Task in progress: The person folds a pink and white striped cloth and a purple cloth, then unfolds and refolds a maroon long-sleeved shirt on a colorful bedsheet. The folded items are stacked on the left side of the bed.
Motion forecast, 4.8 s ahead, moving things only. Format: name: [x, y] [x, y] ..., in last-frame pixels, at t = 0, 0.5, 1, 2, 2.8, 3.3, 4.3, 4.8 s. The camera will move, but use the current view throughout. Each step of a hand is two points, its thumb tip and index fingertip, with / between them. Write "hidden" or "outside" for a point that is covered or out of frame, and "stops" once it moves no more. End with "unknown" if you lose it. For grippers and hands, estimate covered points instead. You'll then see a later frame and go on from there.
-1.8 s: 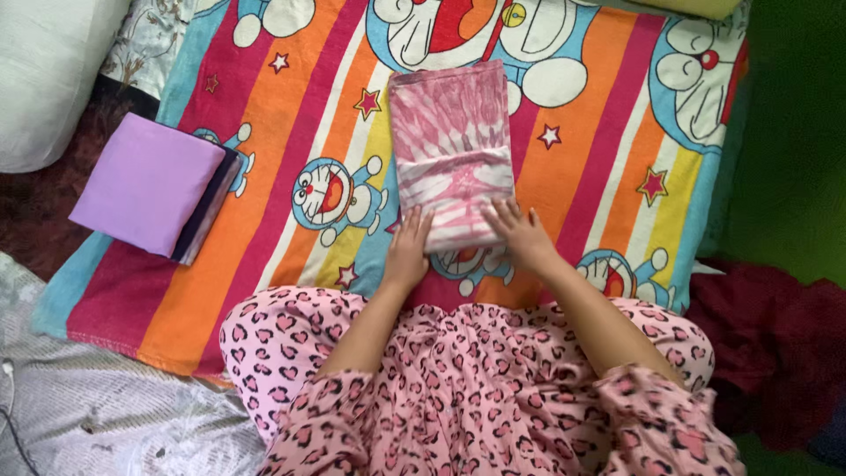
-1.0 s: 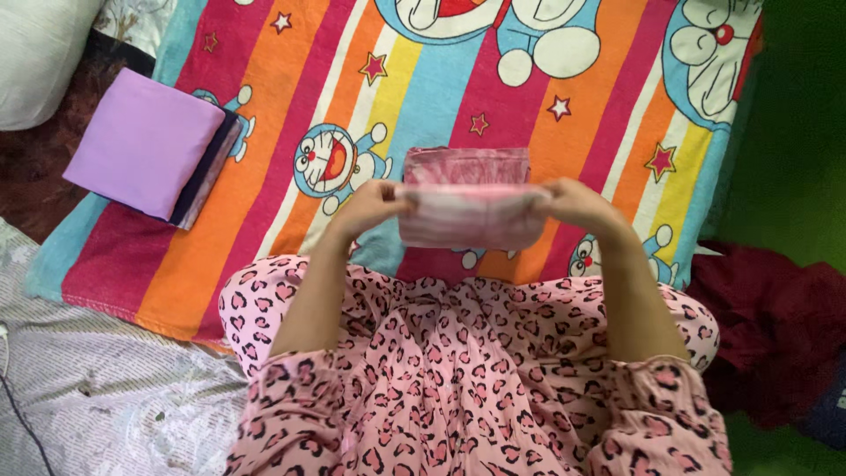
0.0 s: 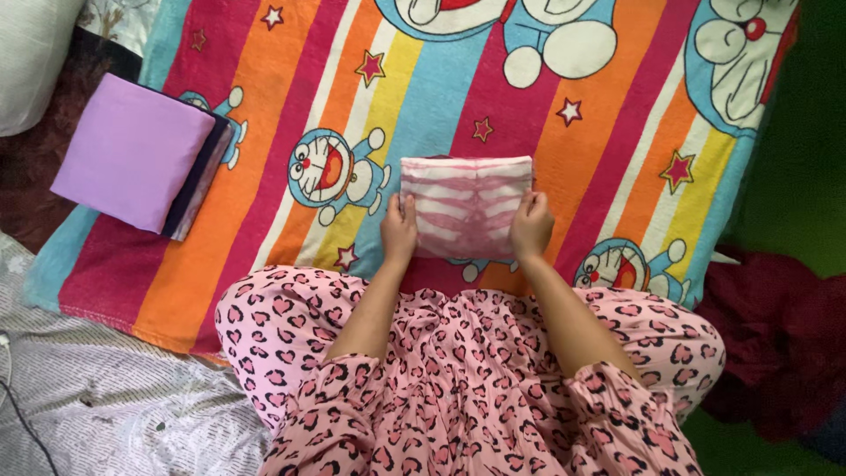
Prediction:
left hand: [410, 196]/[406, 196] [463, 202]/[459, 167] [465, 208]/[447, 168] [403, 165]/[403, 173] [450, 190]/[443, 161] [449, 195]/[444, 166] [406, 202]/[401, 202] [446, 208]/[437, 176]
right hand: [526, 188]/[524, 203] [462, 201]/[468, 167] [467, 204]/[494, 170] [524, 165]/[529, 177] [451, 188]/[457, 160] [449, 192]/[457, 160] [507, 193]/[520, 198] [452, 213]/[458, 182]

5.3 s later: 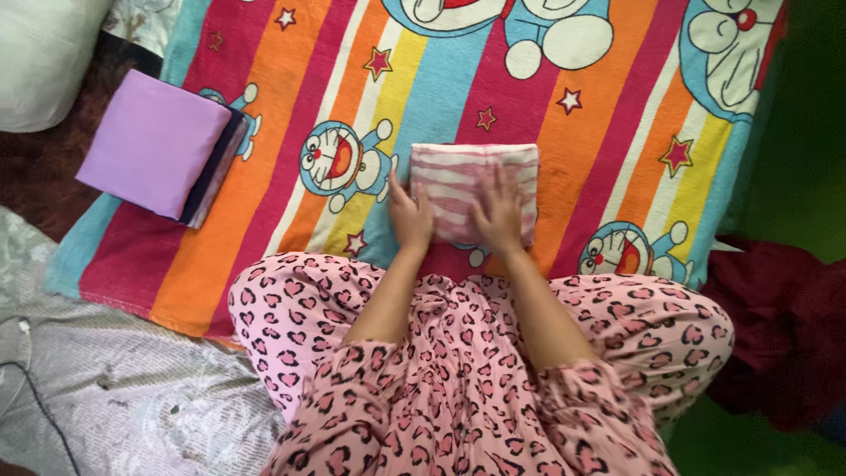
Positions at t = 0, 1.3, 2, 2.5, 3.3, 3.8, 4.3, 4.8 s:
pink and white striped cloth: [471, 193] [304, 167] [282, 159] [282, 159] [282, 159] [317, 156] [135, 127] [145, 145]
folded lilac and navy cloth bundle: [156, 147] [156, 147] [168, 145] [205, 124] [441, 143] [457, 139] stops
left hand: [420, 185]/[390, 171] [284, 205]/[272, 177] [162, 216]/[175, 210] [205, 194]/[173, 181] [363, 175]/[348, 155] [306, 180]/[312, 188] [140, 183]/[127, 174] [147, 200]/[144, 191]
right hand: [470, 200]/[479, 171] [367, 154]/[369, 130] [236, 106]/[253, 117] [284, 109]/[278, 97] [467, 121]/[486, 95] [358, 148]/[380, 135] [196, 94]/[190, 68] [196, 109]/[200, 99]

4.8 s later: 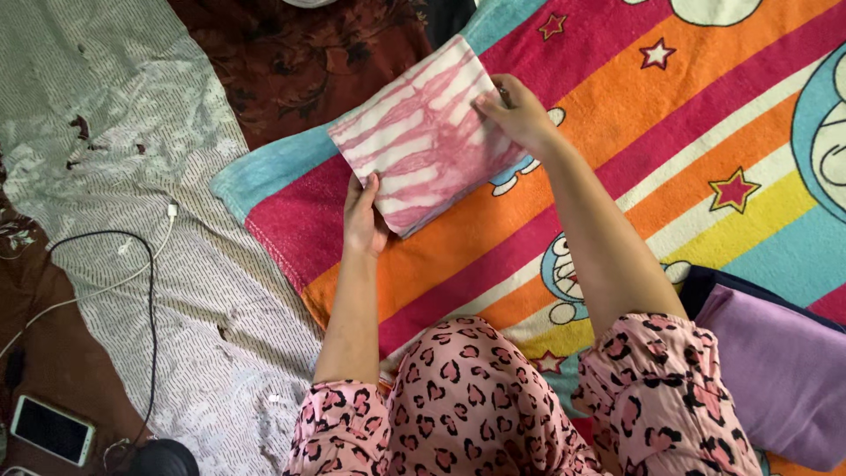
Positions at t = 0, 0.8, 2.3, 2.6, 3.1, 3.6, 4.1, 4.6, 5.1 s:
pink and white striped cloth: [423, 135] [417, 138] [417, 138] [417, 138] [417, 138] [417, 138] [417, 138] [433, 166] [447, 189]
folded lilac and navy cloth bundle: [777, 373] [777, 373] [728, 335] [633, 195] [415, 95] [421, 115] stops
left hand: [374, 176]/[369, 154] [416, 143]/[386, 110] [675, 324]/[651, 277] [537, 213]/[526, 199] [370, 162]/[343, 124] [377, 176]/[359, 145] [383, 125]/[339, 73] [409, 129]/[387, 92] [376, 148]/[369, 150]
right hand: [479, 103]/[485, 85] [421, 140]/[419, 90] [781, 357]/[758, 340] [697, 221]/[702, 181] [468, 77]/[471, 37] [470, 77]/[479, 66] [448, 69]/[475, 13] [406, 125]/[398, 77] [472, 97]/[495, 77]

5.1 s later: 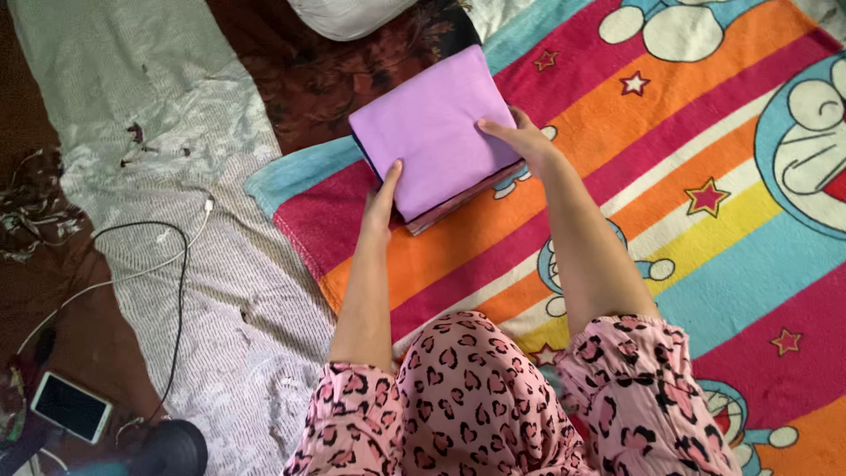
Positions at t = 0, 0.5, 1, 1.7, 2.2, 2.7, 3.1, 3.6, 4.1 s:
pink and white striped cloth: [460, 201] [429, 204] [402, 233] stops
folded lilac and navy cloth bundle: [434, 134] [395, 138] [390, 150] stops
mauve and white tie-dye cloth: [463, 206] [435, 209] hidden hidden [413, 209] stops
left hand: [398, 165]/[391, 169] [357, 178]/[351, 171] [391, 144]/[363, 105] [441, 176]/[399, 138] [637, 346]/[646, 309] [641, 381]/[657, 347] [647, 378]/[663, 346] [651, 342]/[661, 299] [783, 421]/[811, 381]
right hand: [482, 122]/[503, 106] [441, 129]/[460, 110] [402, 161]/[397, 115] [548, 248]/[567, 200] [630, 340]/[670, 322] [657, 381]/[697, 365] [659, 373]/[700, 357] [660, 360]/[710, 336] [797, 428]/outside

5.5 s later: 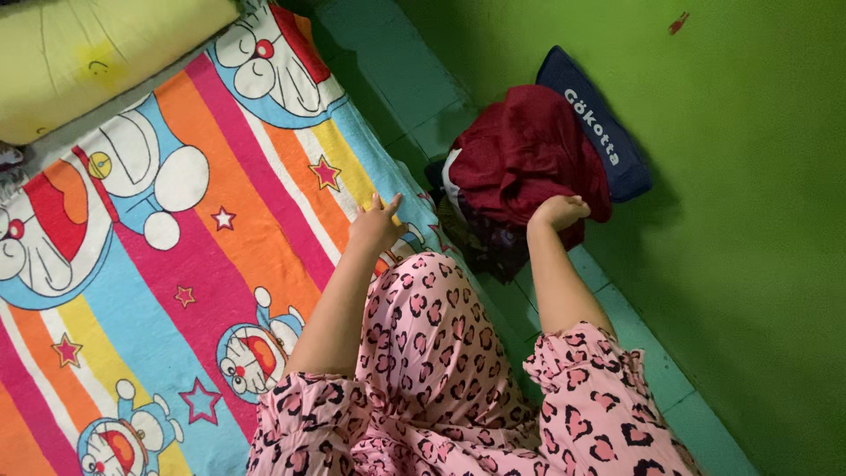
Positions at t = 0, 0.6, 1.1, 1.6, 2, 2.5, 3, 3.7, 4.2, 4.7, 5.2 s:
maroon shirt: [529, 156] [524, 159] [373, 112] [104, 295] [121, 303] [133, 288] [98, 313] [131, 303] [126, 315] [139, 318] [106, 333]
left hand: [408, 228]/[400, 192] [369, 253]/[361, 220] [241, 314]/[217, 287] [180, 391]/[174, 386] [199, 389]/[202, 380] [228, 375]/[241, 370] [182, 393]/[195, 382] [191, 407]/[164, 397] [167, 411]/[155, 399] [141, 422]/[108, 438] [164, 415]/[158, 400]
right hand: [578, 193]/[576, 198] [589, 141]/[579, 145] [294, 70]/[295, 25] [190, 399]/[183, 391] [252, 345]/[240, 336] [233, 334]/[221, 317] [208, 287]/[201, 280] [248, 301]/[232, 289] [223, 300]/[211, 295] [229, 340]/[244, 332] [228, 323]/[222, 324]

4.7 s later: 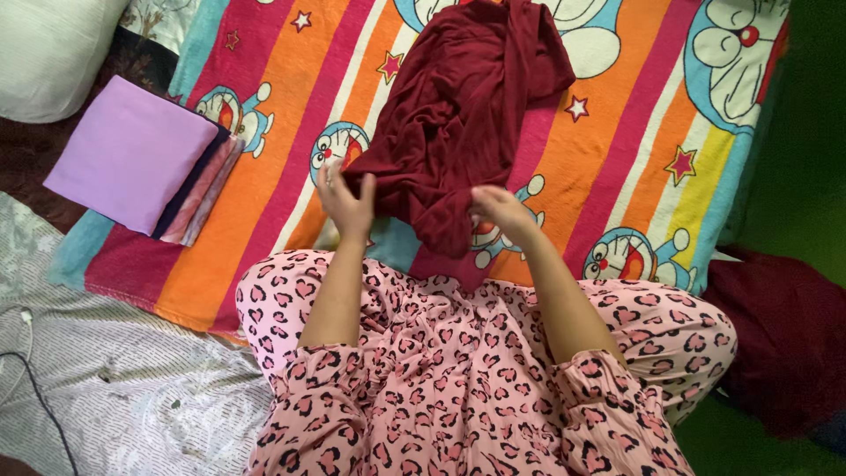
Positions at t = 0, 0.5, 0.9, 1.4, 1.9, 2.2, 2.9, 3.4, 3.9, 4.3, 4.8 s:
maroon shirt: [459, 119] [454, 109] [421, 85] [422, 92] [459, 93] [449, 130] [451, 130] [453, 147] [447, 135] [451, 142] [444, 148]
left hand: [371, 178]/[343, 161] [392, 193]/[401, 180] [320, 155]/[295, 149] [365, 192]/[343, 154] [285, 147]/[276, 132] [302, 202]/[295, 191] [312, 178]/[296, 160] [276, 196]/[264, 186] [317, 171]/[286, 140] [307, 176]/[302, 164] [285, 194]/[288, 192]
right hand: [471, 200]/[474, 204] [487, 190]/[479, 184] [521, 165]/[521, 159] [534, 103]/[531, 98] [630, 86]/[620, 89] [617, 170]/[620, 174] [572, 163]/[573, 158] [579, 185]/[584, 181] [559, 150]/[570, 106] [568, 141]/[568, 128] [596, 185]/[586, 180]

